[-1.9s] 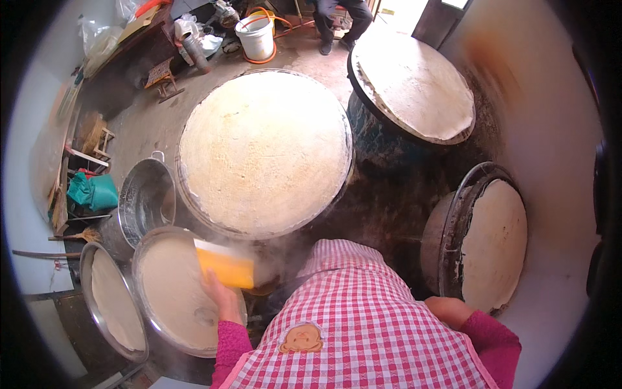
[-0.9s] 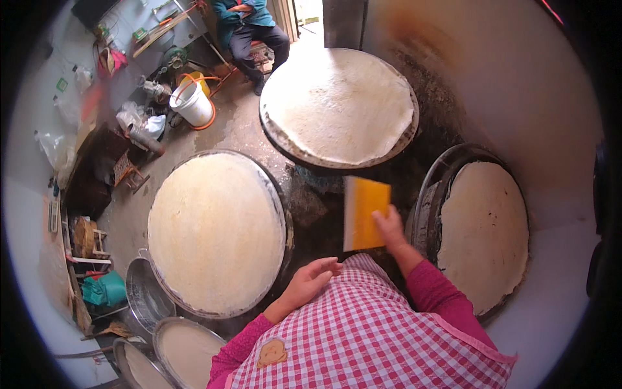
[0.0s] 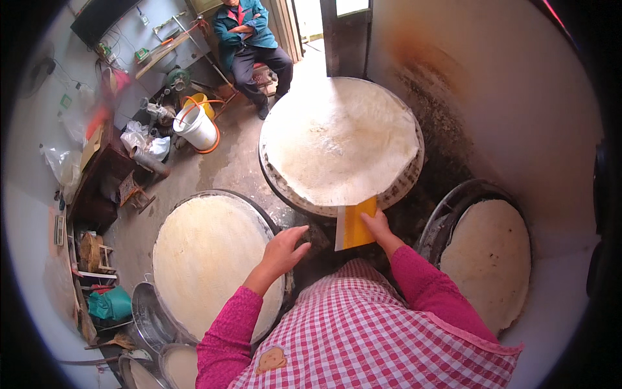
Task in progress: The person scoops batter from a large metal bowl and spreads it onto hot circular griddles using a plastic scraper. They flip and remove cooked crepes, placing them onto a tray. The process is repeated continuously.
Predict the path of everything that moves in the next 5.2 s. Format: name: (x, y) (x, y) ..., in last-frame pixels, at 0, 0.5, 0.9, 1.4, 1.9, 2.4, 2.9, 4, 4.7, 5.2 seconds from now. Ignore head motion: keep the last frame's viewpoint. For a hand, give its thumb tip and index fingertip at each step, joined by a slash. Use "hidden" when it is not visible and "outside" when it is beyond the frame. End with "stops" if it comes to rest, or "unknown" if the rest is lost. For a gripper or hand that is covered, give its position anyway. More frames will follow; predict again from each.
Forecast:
yellow scraper with metal blade: (356, 224) (370, 180) (385, 155) (420, 134) (401, 118) (385, 222) hidden hidden hidden hidden
large round cooked crepe: (340, 142) (352, 121) (348, 76) (343, 116) (320, 149) (278, 228) (280, 344) outside outside outside
left hand: (308, 248)/(305, 228) (331, 163)/(334, 160) (313, 51)/(312, 48) (295, 163)/(304, 151) (311, 199)/(310, 196) (316, 279)/(313, 278) (280, 388)/(277, 383) outside outside outside
right hand: (361, 213)/(367, 210) (366, 202)/(369, 190) (376, 183)/(378, 172) (421, 164)/(413, 152) (412, 142)/(406, 130) (393, 214)/(393, 205) (330, 281)/(322, 274) unknown

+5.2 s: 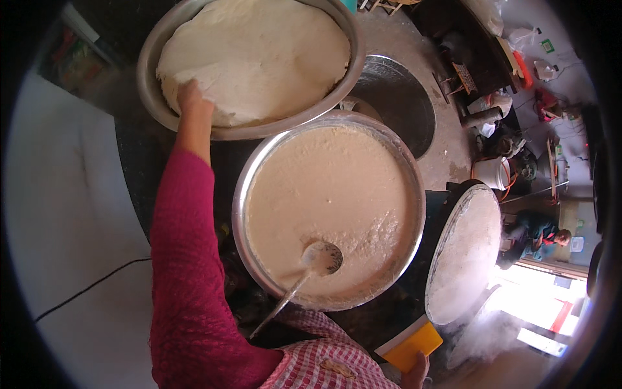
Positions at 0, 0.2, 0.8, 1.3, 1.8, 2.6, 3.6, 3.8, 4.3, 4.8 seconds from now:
yellow scraper with metal blade: hidden hidden (399, 344) (379, 348) (342, 314) (321, 302) stops
long-handled metal ladle: (302, 279) (302, 279) (302, 279) (302, 281) (327, 288) (320, 280) (330, 264) (336, 258) (343, 263) (340, 274)
left hand: (192, 86)/(187, 82) (181, 81)/(163, 75) (221, 153)/(214, 135) (253, 290)/(257, 298) (295, 280)/(303, 285) (299, 271)/(301, 275) (333, 270)/(330, 269) (335, 269)/(335, 266) (344, 272)/(344, 273) (342, 274)/(339, 284)

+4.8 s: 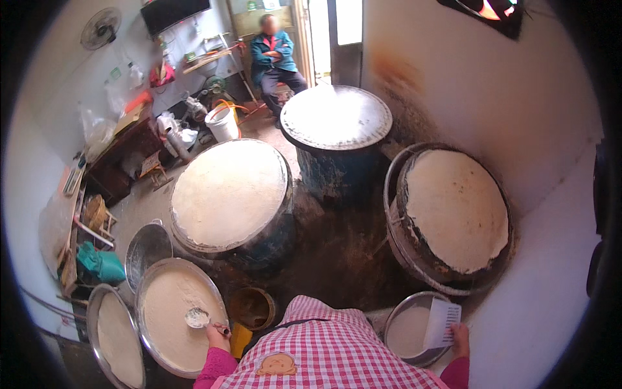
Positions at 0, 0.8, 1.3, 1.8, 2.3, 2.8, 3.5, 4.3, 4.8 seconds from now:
long-handled metal ladle: (208, 325) (208, 322) (203, 323) (200, 321) (183, 310) (186, 320) (190, 305) (170, 293) (158, 265)
white slotted plastic scraper: (441, 324) (440, 319) (452, 305) (307, 248) (231, 254) (221, 260) (230, 246) (219, 248) (231, 240)
left hand: (210, 322)/(216, 325) (212, 320)/(218, 322) (210, 323)/(218, 325) (209, 325)/(214, 327) (198, 322)/(200, 324) (205, 334)/(207, 334) (216, 319)/(216, 318) (202, 310)/(202, 306) (180, 304)/(183, 297)
right hand: (453, 325)/(451, 326) (453, 320)/(449, 321) (447, 324)/(457, 310) (317, 244)/(318, 245) (237, 246)/(240, 247) (226, 248)/(228, 252) (233, 235)/(235, 237) (221, 237)/(223, 240) (234, 229)/(236, 233)

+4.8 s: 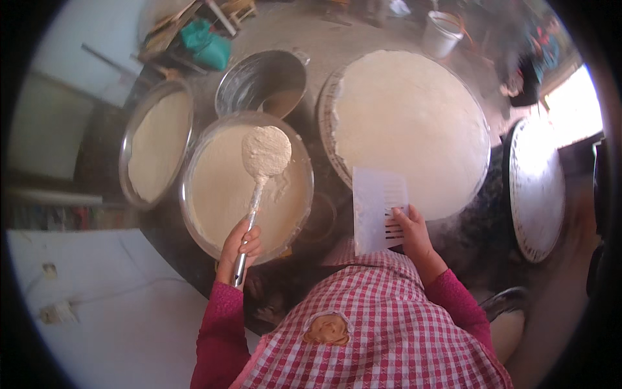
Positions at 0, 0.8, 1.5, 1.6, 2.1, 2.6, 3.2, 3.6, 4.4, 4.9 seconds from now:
long-handled metal ladle: (257, 194) (587, 234) hidden (596, 202) (468, 166) (316, 234) (354, 249) (354, 249) hidden hidden
white slotted plastic scraper: (380, 210) (536, 271) (550, 262) (556, 247) (537, 217) (534, 231) (539, 246) (548, 252) (542, 264) (552, 259)
left hand: (247, 222)/(259, 213) (545, 229)/(543, 221) (552, 217)/(551, 218) (547, 203)/(548, 206) (388, 188)/(394, 196) (293, 245)/(291, 246) (393, 254)/(391, 252) (478, 235)/(473, 231) (473, 227)/(466, 230) (471, 225)/(464, 223)
right hand: (398, 211)/(393, 210) (537, 279)/(536, 278) (549, 271)/(549, 269) (555, 255)/(555, 253) (539, 220)/(539, 219) (537, 235)/(538, 233) (539, 254)/(538, 252) (551, 257)/(550, 256) (546, 272)/(546, 269) (557, 266)/(556, 266)

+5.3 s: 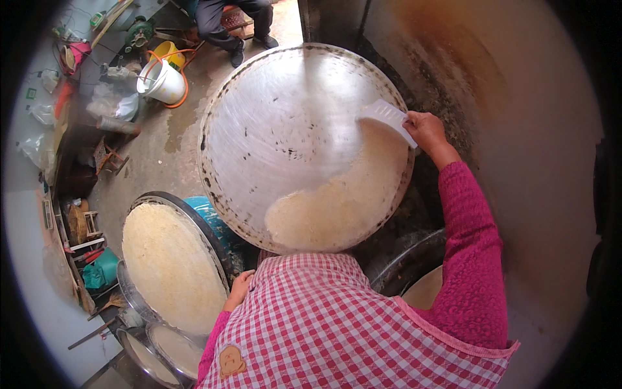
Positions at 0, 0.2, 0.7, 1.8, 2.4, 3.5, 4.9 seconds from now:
white slotted plastic scraper: (389, 122) (395, 166) (359, 89) (400, 71) (372, 54) (264, 91) (241, 112)
left hand: (253, 275)/(254, 271) (254, 279)/(255, 276) (254, 290)/(255, 287) unknown
right hand: (407, 129)/(411, 128) (415, 158)/(418, 155) (378, 83)/(381, 80) (396, 77)/(398, 78) (371, 64)/(375, 65) (272, 78)/(275, 80) (253, 103)/(252, 105)

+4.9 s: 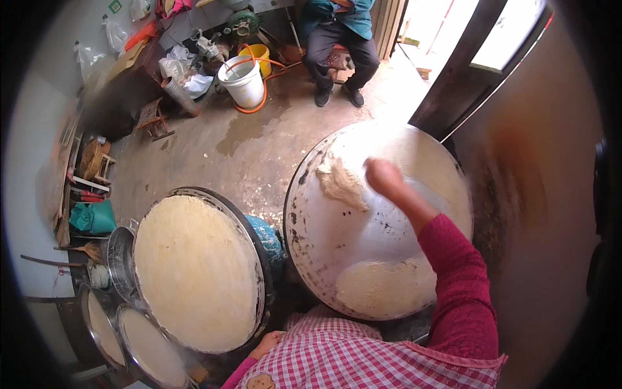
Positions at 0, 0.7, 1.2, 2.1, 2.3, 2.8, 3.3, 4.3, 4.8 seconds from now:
white slotted plastic scraper: (357, 169) (348, 192) (322, 215) (322, 219) (303, 230) (303, 261) (386, 201) (432, 209) (381, 185)
left hand: (282, 337)/(287, 334) (284, 337)/(288, 333) (285, 339)/(289, 335) (275, 344)/(278, 340) (269, 343)/(272, 338) (263, 345)/(267, 341) (260, 345)/(262, 342) (267, 346)/(269, 343) (263, 349)/(266, 347)
right hand: (373, 168)/(368, 167) (368, 184)/(367, 185) (349, 224)/(346, 225) (341, 219)/(336, 216) (330, 230)/(325, 230) (312, 256)/(316, 253) (394, 195)/(396, 197) (443, 204)/(442, 202) (391, 177)/(389, 175)

